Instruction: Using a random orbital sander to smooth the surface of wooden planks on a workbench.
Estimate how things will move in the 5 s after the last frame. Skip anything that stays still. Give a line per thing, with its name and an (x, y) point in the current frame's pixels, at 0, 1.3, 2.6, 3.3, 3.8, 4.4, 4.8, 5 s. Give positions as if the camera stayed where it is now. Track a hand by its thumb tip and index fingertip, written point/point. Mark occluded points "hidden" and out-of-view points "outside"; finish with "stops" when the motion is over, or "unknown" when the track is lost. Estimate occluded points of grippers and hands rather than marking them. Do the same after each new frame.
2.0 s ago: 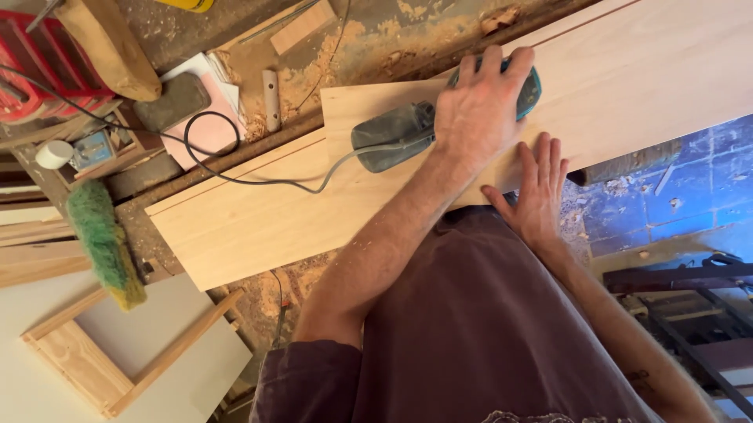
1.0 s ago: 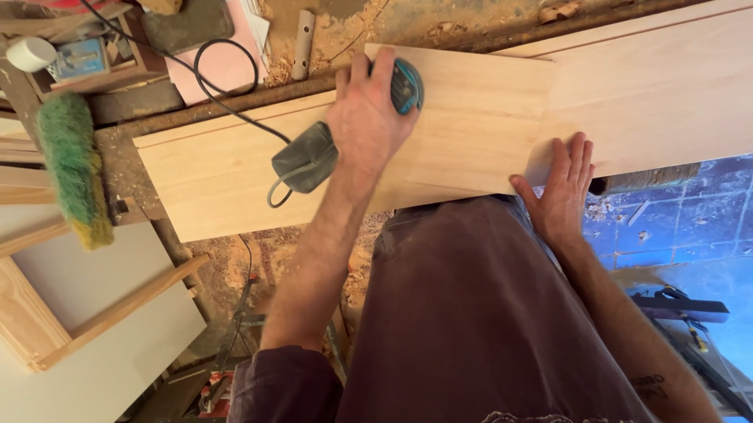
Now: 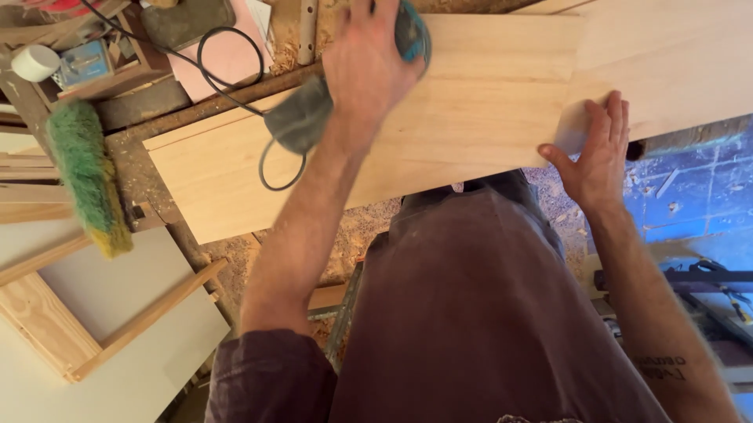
teal random orbital sander: (362, 65) (450, 174) (388, 83) (358, 154) (361, 45) (375, 159) (398, 132) (399, 86)
left hand: (420, 54)/outside (490, 181)/(480, 134) (446, 72)/(431, 7) (392, 158)/(376, 107) (424, 20)/outside (419, 179)/(411, 130) (441, 141)/(435, 89) (450, 89)/(431, 29)
right hand: (541, 147)/(591, 103) (547, 155)/(574, 99) (537, 151)/(559, 100) (541, 152)/(564, 96) (544, 152)/(568, 97) (541, 149)/(563, 94) (540, 148)/(565, 90) (545, 149)/(570, 92)

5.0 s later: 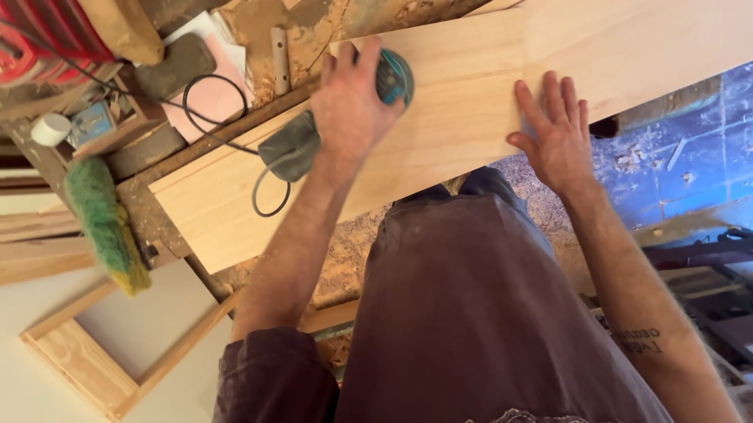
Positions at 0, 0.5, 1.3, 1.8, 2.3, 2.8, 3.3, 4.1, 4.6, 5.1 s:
teal random orbital sander: (355, 100) (378, 83) (400, 134) (410, 51) (425, 156) (438, 115) (459, 50) (414, 164) (332, 179) (317, 96)
left hand: (404, 95)/(374, 45) (434, 86)/(418, 22) (441, 146)/(435, 94) (465, 34)/outside (465, 173)/(467, 123) (488, 116)/(481, 66) (510, 55)/outside (455, 181)/(448, 128) (358, 184)/(333, 144) (354, 85)/(317, 41)
right hand: (509, 137)/(520, 81) (509, 138)/(523, 90) (508, 136)/(521, 92) (517, 136)/(527, 97) (513, 135)/(524, 96) (520, 133)/(527, 97) (523, 134)/(529, 98) (519, 138)/(521, 106) stops

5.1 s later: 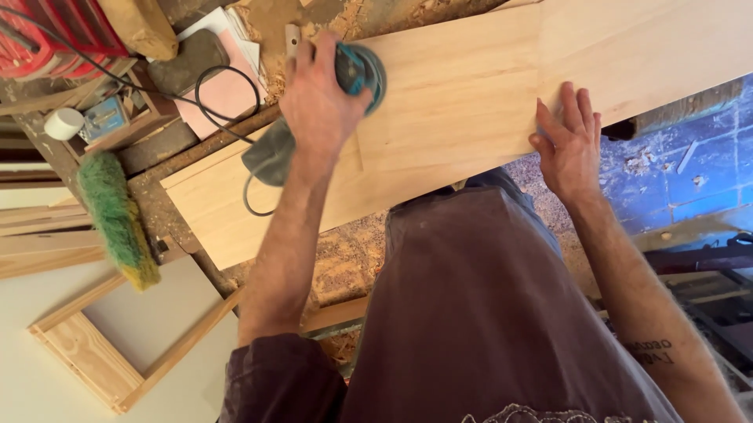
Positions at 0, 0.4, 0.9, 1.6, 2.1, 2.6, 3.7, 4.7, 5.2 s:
teal random orbital sander: (332, 96) (391, 59) (496, 35) (413, 158) (330, 209) (328, 197) (308, 126) (342, 132) (405, 146)
short wooden board: (445, 96) (442, 92) (434, 104) (444, 99) (435, 109) (435, 122) (433, 116) (442, 127) (435, 123)
left hand: (368, 85)/(334, 42) (447, 48)/outside (551, 36)/outside (455, 171)/(443, 123) (374, 215)/(339, 178) (369, 205)/(339, 168) (327, 135)/(331, 110) (378, 138)/(357, 91) (452, 133)/(431, 105)
right hand: (536, 138)/(536, 105) (535, 137)/(539, 102) (542, 137)/(547, 109) (519, 53)/(521, 21) (388, 85)/(391, 49) (390, 93)/(394, 54) (442, 146)/(471, 82) (492, 154)/(525, 107) (536, 188)/(570, 167)

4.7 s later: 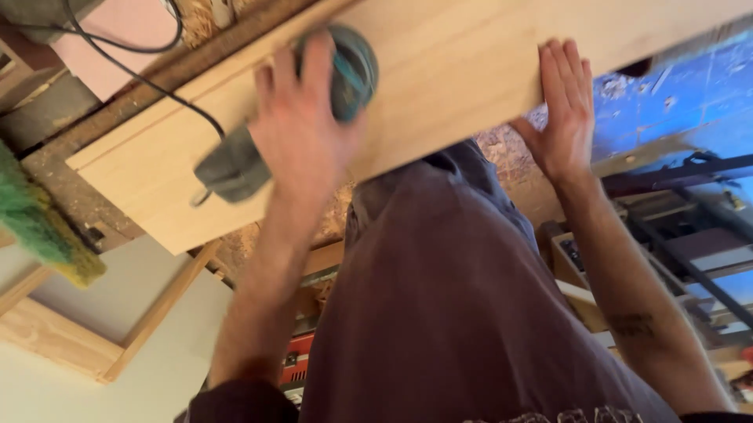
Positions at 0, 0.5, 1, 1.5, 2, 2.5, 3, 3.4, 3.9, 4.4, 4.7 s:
teal random orbital sander: (308, 103) (394, 115) (461, 169) (521, 64) (460, 10) (314, 103) (353, 77) outside (419, 42) (286, 132) (332, 183)
left hand: (357, 106)/(325, 42) (453, 92)/(429, 57) (491, 185)/(510, 135) (564, 93)/(606, 15) (506, 20)/outside (348, 99)/(310, 42) (402, 61)/outside (514, 2)/outside (483, 52)/outside (333, 122)/(281, 72) (373, 181)/(350, 137)
right hand: (498, 113)/(547, 52) (543, 149)/(586, 124) (512, 163)/(522, 113) (496, 141)/(503, 124) (489, 140)/(497, 118) (484, 140)/(492, 122) (491, 141)/(498, 117) (494, 142)/(500, 113) (490, 145)/(495, 118) (481, 142)/(498, 135) (480, 139)/(487, 124)

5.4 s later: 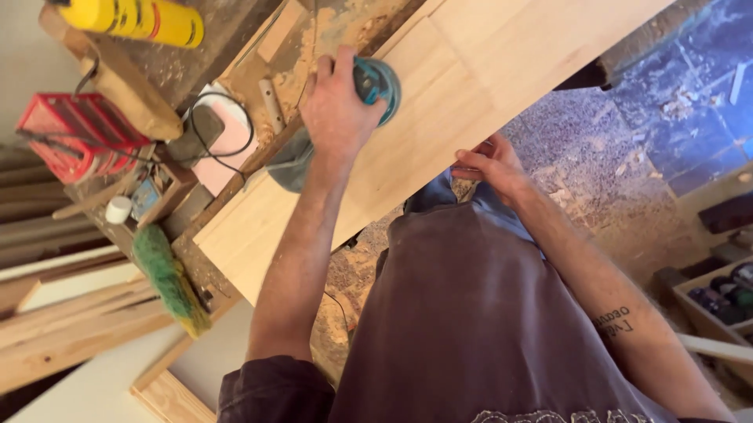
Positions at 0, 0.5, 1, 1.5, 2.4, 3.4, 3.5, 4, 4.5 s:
teal random orbital sander: (347, 108) (416, 67) (450, 130) (376, 194) (301, 144) (407, 101) (397, 82) (379, 165) (306, 143)
left hand: (385, 94)/(352, 55) (474, 65)/outside (501, 145)/(497, 90) (418, 202)/(409, 160) (346, 126)/(305, 91) (459, 105)/(445, 46) (444, 81)/(431, 22) (420, 172)/(413, 126) (337, 126)/(310, 94)
right hand: (457, 153)/(464, 137) (460, 154)/(468, 143) (477, 177)/(473, 148) (484, 127)/(479, 135) (471, 129)/(466, 136) (489, 129)/(468, 135) (490, 129)/(466, 137) (501, 124)/(473, 135) (505, 126)/(476, 139)

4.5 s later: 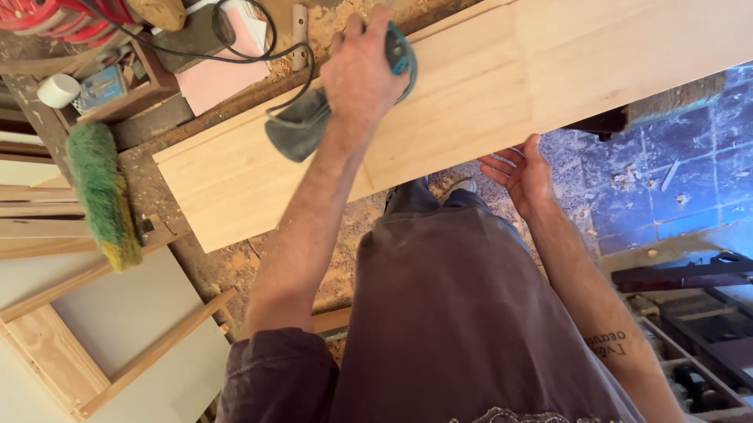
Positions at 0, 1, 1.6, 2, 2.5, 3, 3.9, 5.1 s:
teal random orbital sander: (359, 82) (333, 72) (278, 77) (269, 85) (272, 89) (295, 141) (361, 89) (342, 84)
short wooden board: (438, 103) (433, 100) (432, 99) (605, 4) (509, 54) (444, 60) (476, 54) (457, 62)
left hand: (397, 77)/(386, 30) (368, 68)/(342, 16) (287, 74)/(250, 36) (268, 86)/(225, 48) (270, 86)/(227, 54) (320, 149)/(288, 114) (386, 78)/(356, 40) (380, 70)/(342, 25)
right hand: (540, 138)/(506, 143) (536, 134)/(537, 139) (500, 140)/(501, 144) (666, 91)/(695, 83) (436, 166)/(440, 122) (436, 111)/(437, 76) (502, 37)/outside (502, 35)/outside

